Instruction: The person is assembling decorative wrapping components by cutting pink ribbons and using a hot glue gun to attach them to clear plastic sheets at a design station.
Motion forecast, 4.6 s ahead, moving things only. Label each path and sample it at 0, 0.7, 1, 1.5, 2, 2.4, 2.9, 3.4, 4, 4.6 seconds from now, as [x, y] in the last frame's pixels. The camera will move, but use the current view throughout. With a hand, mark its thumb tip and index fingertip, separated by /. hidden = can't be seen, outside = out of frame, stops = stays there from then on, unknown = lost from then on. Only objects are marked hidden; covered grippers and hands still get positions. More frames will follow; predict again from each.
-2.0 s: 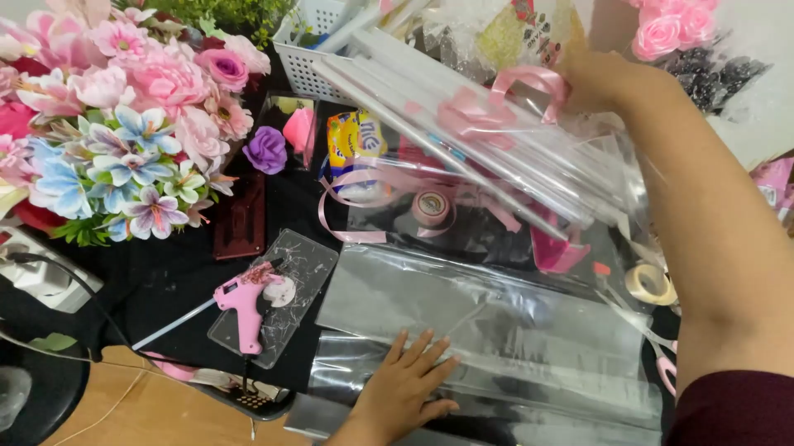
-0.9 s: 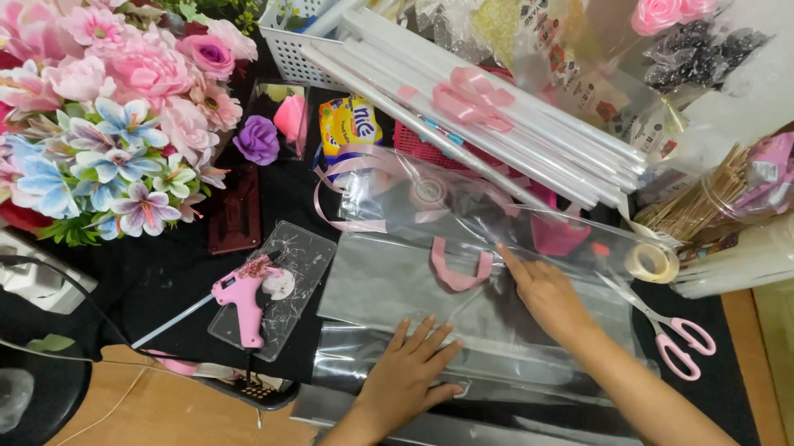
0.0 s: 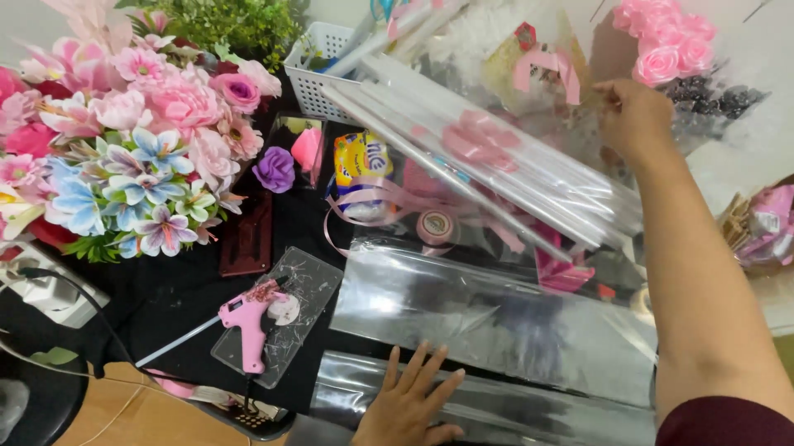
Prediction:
clear plastic bag with pink ribbon handle: [496, 229] [497, 271] [498, 272] [503, 277] [498, 291] [496, 309] [505, 312] [500, 304] [492, 305] [489, 308]
stack of clear plastic sheets: [484, 415] outside outside stops
left hand: [464, 431]/[463, 370] [456, 421]/[456, 376] [441, 413]/[443, 396] [401, 362]/[445, 346] [421, 374]/[448, 372] [413, 358]/[449, 337] [461, 340]/[469, 309] [471, 375]/[476, 337] [443, 363]/[445, 370] [410, 355]/[417, 352]
right hand: [611, 108]/[594, 90] [508, 388]/[508, 348] [515, 383]/[508, 361] [534, 380]/[521, 366] [589, 401]/[581, 389] [626, 396]/[604, 375] [576, 333]/[572, 326] [541, 401]/[538, 358] [564, 396]/[550, 382] [605, 411]/[597, 405]

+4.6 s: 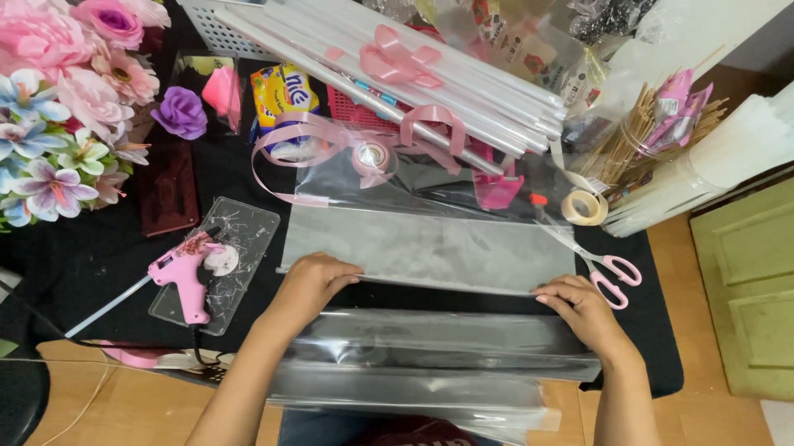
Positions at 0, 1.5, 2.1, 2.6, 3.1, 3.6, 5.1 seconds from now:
clear plastic bag with pink ribbon handle: [428, 223] [429, 230] [433, 229] [434, 230] [434, 232] [435, 233] [448, 235]
left hand: [356, 277]/[362, 274] [381, 293]/[400, 291] [399, 287]/[404, 282] [399, 291]/[407, 290] [366, 301]/[388, 290] [344, 298]/[354, 285] [337, 275]/[333, 273]
right hand: [539, 298]/[532, 295] [546, 302]/[541, 299] [483, 294]/[476, 291] [483, 293]/[479, 292] [499, 310]/[497, 295] [520, 308]/[517, 296] [555, 310]/[554, 309]

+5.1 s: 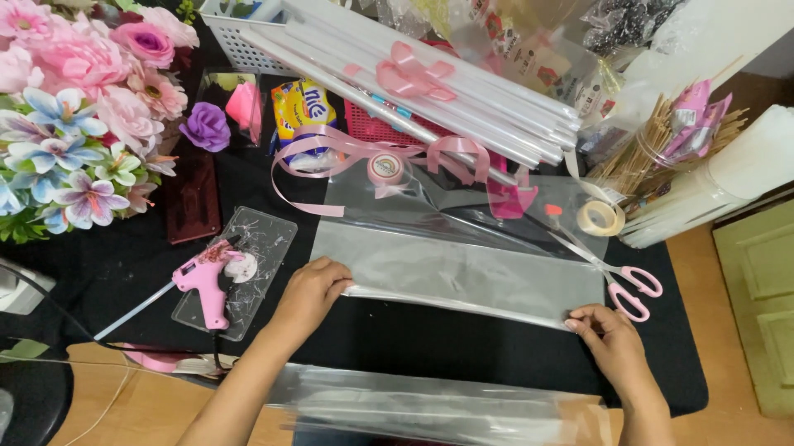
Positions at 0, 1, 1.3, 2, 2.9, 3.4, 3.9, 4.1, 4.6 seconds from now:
clear plastic bag with pink ribbon handle: [462, 245] [453, 256] [453, 259] [453, 256] [452, 262] [450, 258] [451, 267] [446, 268] [446, 273]
left hand: [351, 283]/[347, 281] [352, 304]/[354, 306] [357, 321]/[360, 307] [355, 308]/[367, 304] [364, 294]/[366, 297] [392, 303]/[404, 313] [413, 322]/[415, 319] [385, 317]/[416, 317] [407, 317]/[419, 326]
right hand: [570, 322]/[569, 321] [561, 325]/[558, 320] [560, 337]/[546, 327] [548, 332]/[525, 317] [505, 332]/[507, 319] [506, 322]/[501, 308] [488, 327]/[488, 316] [480, 330]/[484, 317] [481, 326]/[480, 313]

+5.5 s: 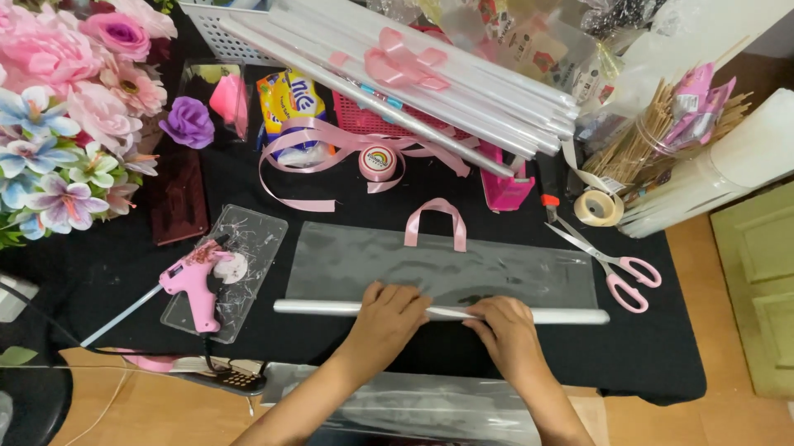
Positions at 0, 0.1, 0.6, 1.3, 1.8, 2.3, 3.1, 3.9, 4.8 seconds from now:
clear plastic bag with pink ribbon handle: [440, 279] [441, 282] [443, 279] [439, 287] [438, 278] [442, 276] [440, 290] [452, 313] [437, 283]
left hand: [423, 311]/[428, 303] [419, 317]/[425, 316] [429, 311]/[423, 299] [416, 303]/[422, 301] [412, 290]/[397, 259] [407, 283]/[394, 264] [402, 296]/[391, 284] [447, 247]/[452, 284] [460, 298]/[451, 287]
right hand: [467, 322]/[468, 313] [469, 320]/[468, 314] [464, 310]/[466, 303] [463, 304]/[466, 297] [475, 288]/[475, 280] [491, 298]/[481, 280] [488, 301]/[484, 296] [518, 288]/[511, 281] [558, 205]/[555, 188]

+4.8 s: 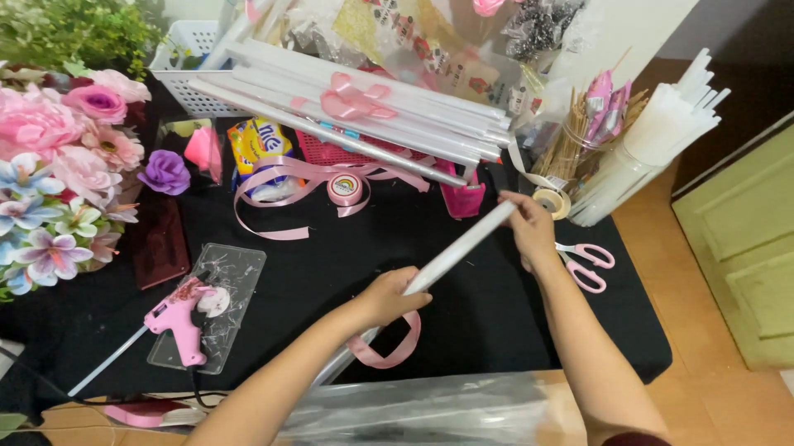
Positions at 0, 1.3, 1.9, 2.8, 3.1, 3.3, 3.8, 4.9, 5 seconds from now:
clear plastic bag with pink ribbon handle: [409, 290] [402, 160] [412, 183] [366, 218] [397, 287] [382, 316] [377, 260] [370, 248] [370, 249]
left hand: [430, 299]/[422, 292] [425, 156]/[413, 152] [437, 185]/[418, 181] [382, 166]/[381, 182] [438, 283]/[434, 271] [441, 309]/[452, 300] [446, 243]/[466, 203] [445, 225]/[463, 192] [444, 226]/[463, 192]
right hand: [506, 205]/[501, 191] [409, 298]/[415, 245] [361, 295]/[379, 296] [451, 297]/[432, 277] [509, 193]/[507, 191] [493, 177]/[491, 180] [475, 176]/[476, 183] [478, 191]/[481, 194] [477, 192]/[479, 195]

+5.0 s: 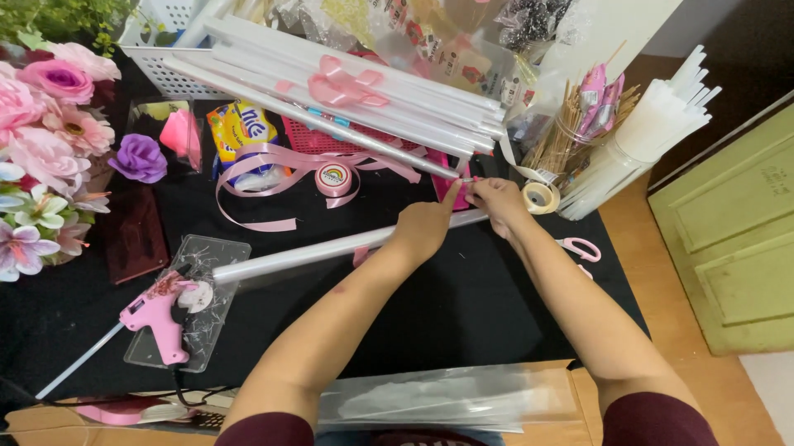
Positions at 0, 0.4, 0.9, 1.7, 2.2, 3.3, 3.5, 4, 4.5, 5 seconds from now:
clear plastic bag with pink ribbon handle: [357, 244] [358, 243] [368, 252] [404, 288] [393, 307] [417, 302] [401, 291] [305, 217] [321, 210] [395, 167]
left hand: [434, 221]/[453, 186] [434, 224]/[455, 187] [441, 238]/[456, 191] [449, 271]/[431, 260] [427, 284]/[423, 284] [451, 308]/[443, 306] [434, 280]/[428, 278] [272, 157]/[272, 173] [362, 222]/[361, 223] [430, 197]/[430, 195]
right hand: [467, 186]/[469, 190] [469, 191]/[472, 193] [501, 181]/[506, 178] [465, 275]/[510, 212] [487, 232]/[477, 234] [451, 221]/[447, 219] [457, 221]/[447, 205] [426, 325]/[416, 286] [441, 268]/[433, 253] [466, 164]/[471, 171]

